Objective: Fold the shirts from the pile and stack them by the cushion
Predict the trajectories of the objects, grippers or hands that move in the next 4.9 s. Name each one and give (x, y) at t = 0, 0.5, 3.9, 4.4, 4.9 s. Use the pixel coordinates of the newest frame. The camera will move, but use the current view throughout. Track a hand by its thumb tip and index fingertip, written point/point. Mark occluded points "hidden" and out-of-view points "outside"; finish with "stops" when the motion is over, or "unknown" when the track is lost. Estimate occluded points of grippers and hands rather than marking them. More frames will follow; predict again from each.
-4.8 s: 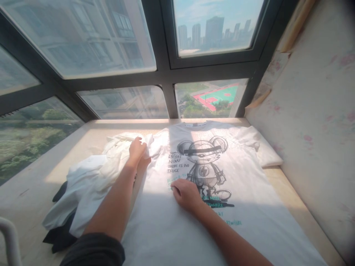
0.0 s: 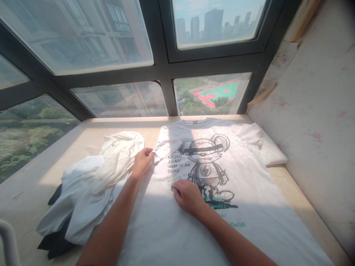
left hand: (151, 154)/(153, 152) (150, 156)/(150, 155) (175, 145)/(170, 138) unknown
right hand: (176, 190)/(172, 190) (176, 190)/(171, 191) (254, 130)/(260, 132) (249, 133)/(256, 135) (254, 121)/(256, 122)

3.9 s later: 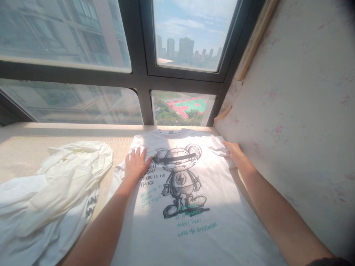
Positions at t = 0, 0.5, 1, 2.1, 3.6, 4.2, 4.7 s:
white T-shirt with cartoon bear print: (184, 203) (185, 204) (185, 203) (184, 203) (185, 203) (183, 201) (184, 214)
right hand: (220, 142)/(224, 143) (217, 144)/(221, 145) (219, 134)/(221, 135) (217, 145)/(216, 142) (227, 157)/(223, 156) (216, 157)/(214, 153) (235, 195)/(232, 185)

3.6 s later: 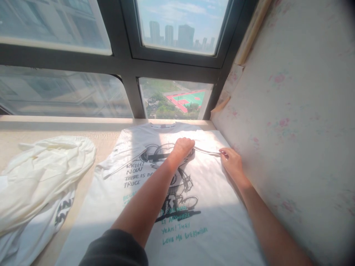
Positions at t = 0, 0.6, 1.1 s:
white T-shirt with cartoon bear print: (175, 203) (172, 203) (172, 218)
left hand: (193, 149)/(190, 146) (172, 158)/(172, 151) outside/(156, 245)
right hand: (223, 154)/(219, 152) (211, 153)/(209, 149) (229, 196)/(227, 185)

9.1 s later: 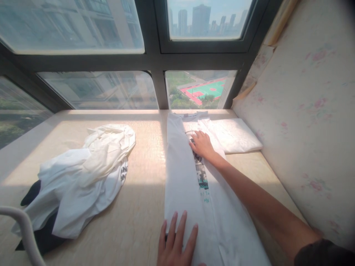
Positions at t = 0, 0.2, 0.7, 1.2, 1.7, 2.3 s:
white T-shirt with cartoon bear print: (202, 183) (201, 183) (185, 181) (182, 179) (186, 185) (185, 184)
right hand: (191, 142)/(190, 137) (181, 145)/(182, 137) (163, 146)/(165, 137) (180, 189)/(176, 177) (206, 253)/(193, 229) outside/(209, 264)

